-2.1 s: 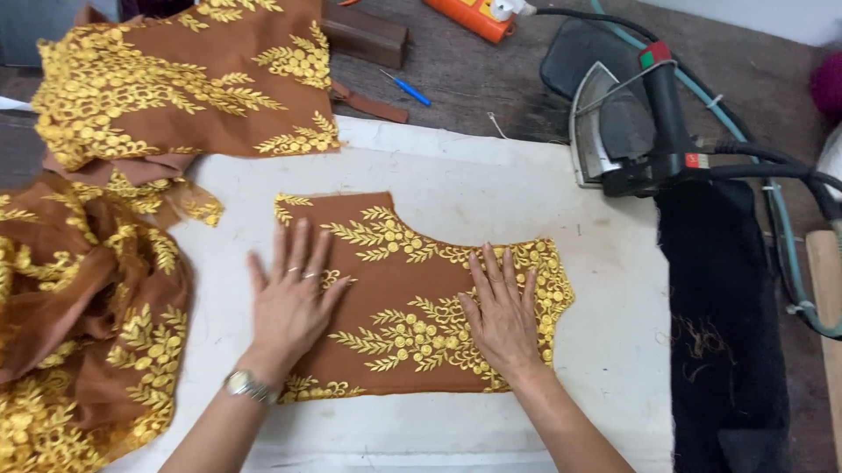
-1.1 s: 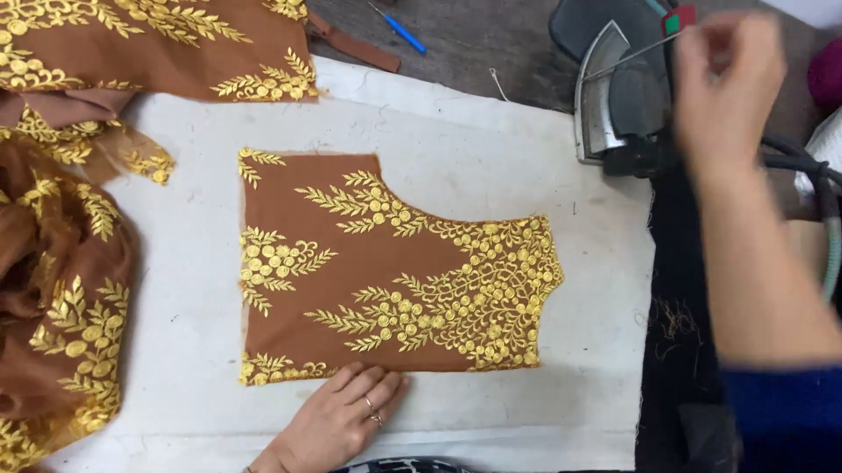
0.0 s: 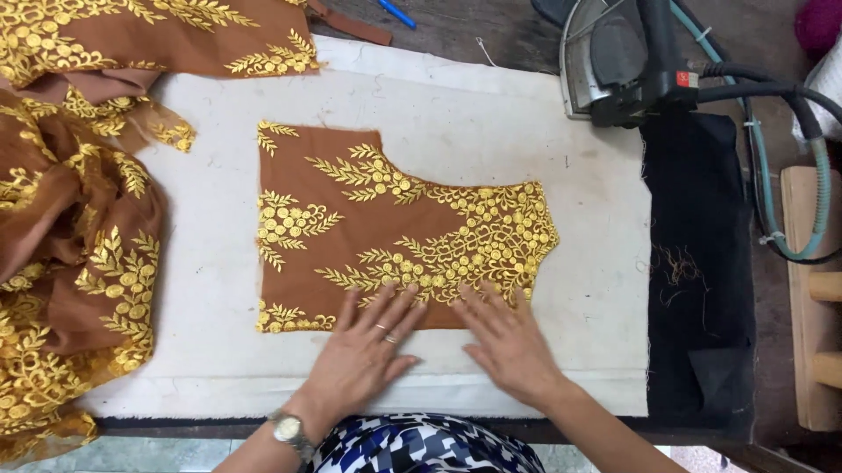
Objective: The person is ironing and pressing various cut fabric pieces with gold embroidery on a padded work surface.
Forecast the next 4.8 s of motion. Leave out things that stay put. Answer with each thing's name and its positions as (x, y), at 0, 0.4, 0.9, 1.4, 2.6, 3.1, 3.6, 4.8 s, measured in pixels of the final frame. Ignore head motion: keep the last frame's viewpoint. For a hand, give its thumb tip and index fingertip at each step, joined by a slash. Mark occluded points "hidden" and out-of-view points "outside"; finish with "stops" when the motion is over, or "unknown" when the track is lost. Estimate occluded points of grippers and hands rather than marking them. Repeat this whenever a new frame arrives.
steam iron with black handle: (624, 59) (624, 59) (624, 59) (624, 59) (624, 59) (629, 65) (633, 68) (488, 332)
left hand: (420, 361)/(424, 303) (379, 332)/(365, 273) (404, 322)/(400, 270) (469, 312)/(475, 263) (388, 208)/(373, 153) (244, 287)/(206, 244) (269, 313)/(248, 276) (279, 308)/(257, 307)
right hand: (464, 346)/(455, 299) (527, 317)/(537, 303) (553, 302)/(560, 290) (550, 221)/(551, 210) (487, 260)/(502, 214) unknown

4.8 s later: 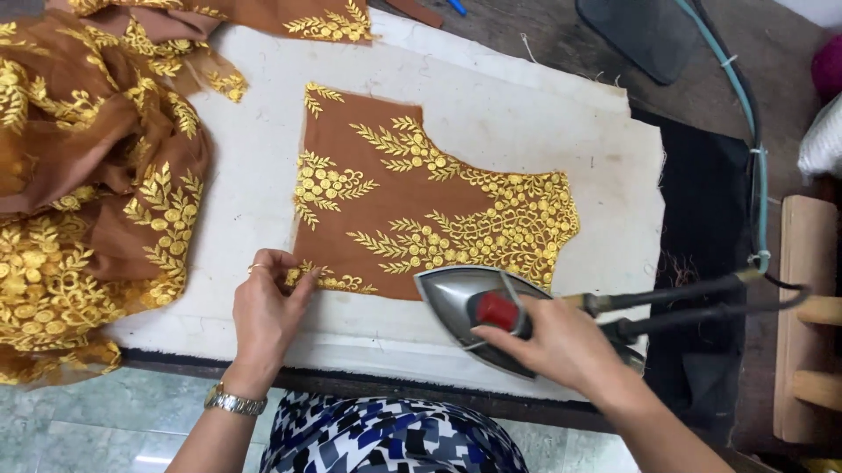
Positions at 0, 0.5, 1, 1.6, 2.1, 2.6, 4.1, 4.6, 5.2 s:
steam iron with black handle: (507, 319) (587, 364) (424, 295) (313, 316) (458, 242) (619, 287) (567, 188) (645, 16) (652, 13)
left hand: (316, 271)/(295, 267) (312, 271)/(312, 258) (253, 263)/(253, 227) (117, 208)/(120, 188) (327, 178)/(341, 158) (324, 135)/(339, 111) (204, 128)/(219, 119) unknown
right hand: (478, 332)/(501, 326) (582, 358)/(590, 376) (396, 273)/(419, 299) (238, 306)/(300, 307) (424, 207)/(456, 228) (637, 248)/(639, 298) (570, 153)/(589, 182) (642, 1)/(661, 9) (717, 64)/outside

